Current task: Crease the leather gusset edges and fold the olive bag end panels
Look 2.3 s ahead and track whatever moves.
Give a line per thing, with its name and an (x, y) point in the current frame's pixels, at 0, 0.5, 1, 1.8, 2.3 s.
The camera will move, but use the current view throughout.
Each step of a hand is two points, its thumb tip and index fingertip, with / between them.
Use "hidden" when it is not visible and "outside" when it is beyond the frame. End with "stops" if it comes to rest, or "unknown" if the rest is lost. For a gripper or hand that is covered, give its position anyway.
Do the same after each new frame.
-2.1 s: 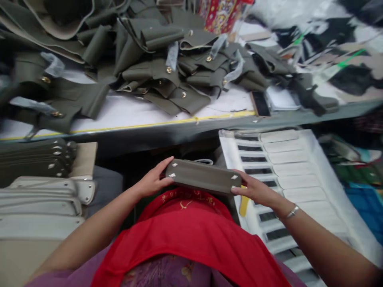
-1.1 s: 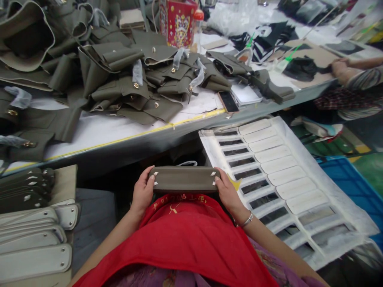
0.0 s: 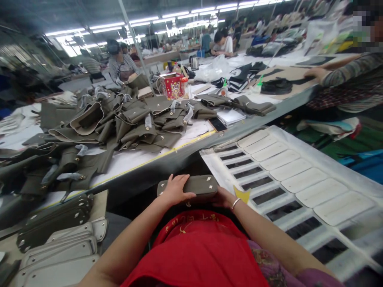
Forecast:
olive bag with studded base: (190, 189) (196, 183) (190, 172) (36, 197) (160, 195)
left hand: (194, 194)/(190, 176) (199, 190)/(197, 161) (176, 178)/(168, 155) (84, 208)/(91, 182) (180, 253)/(190, 241)
right hand: (209, 180)/(205, 190) (213, 192)/(209, 187) unknown

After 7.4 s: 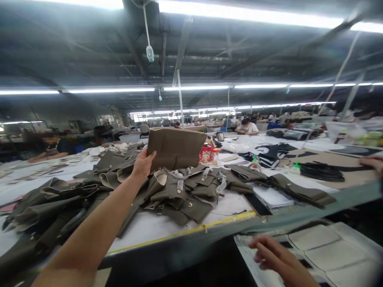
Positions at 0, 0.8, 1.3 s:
left hand: (158, 151)/(158, 149) outside unknown
right hand: (255, 247)/(248, 256) outside outside

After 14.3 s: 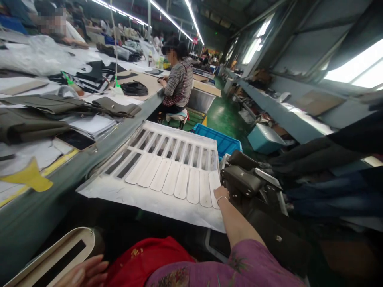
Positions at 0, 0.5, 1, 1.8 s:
olive bag shell with wrapped strap: hidden (48, 278) outside outside
brown lining insert with white base: (216, 190) (192, 189) (123, 188) outside

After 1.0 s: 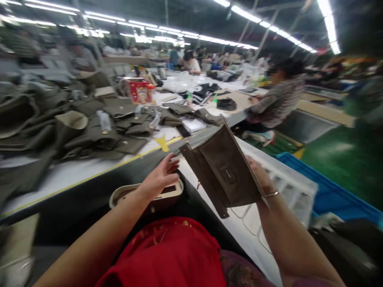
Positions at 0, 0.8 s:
brown lining insert with white base: (223, 169) (142, 171)
left hand: (179, 175)/(178, 160) (126, 184)/(123, 179)
right hand: (238, 165)/(227, 159) (161, 177)/(158, 157)

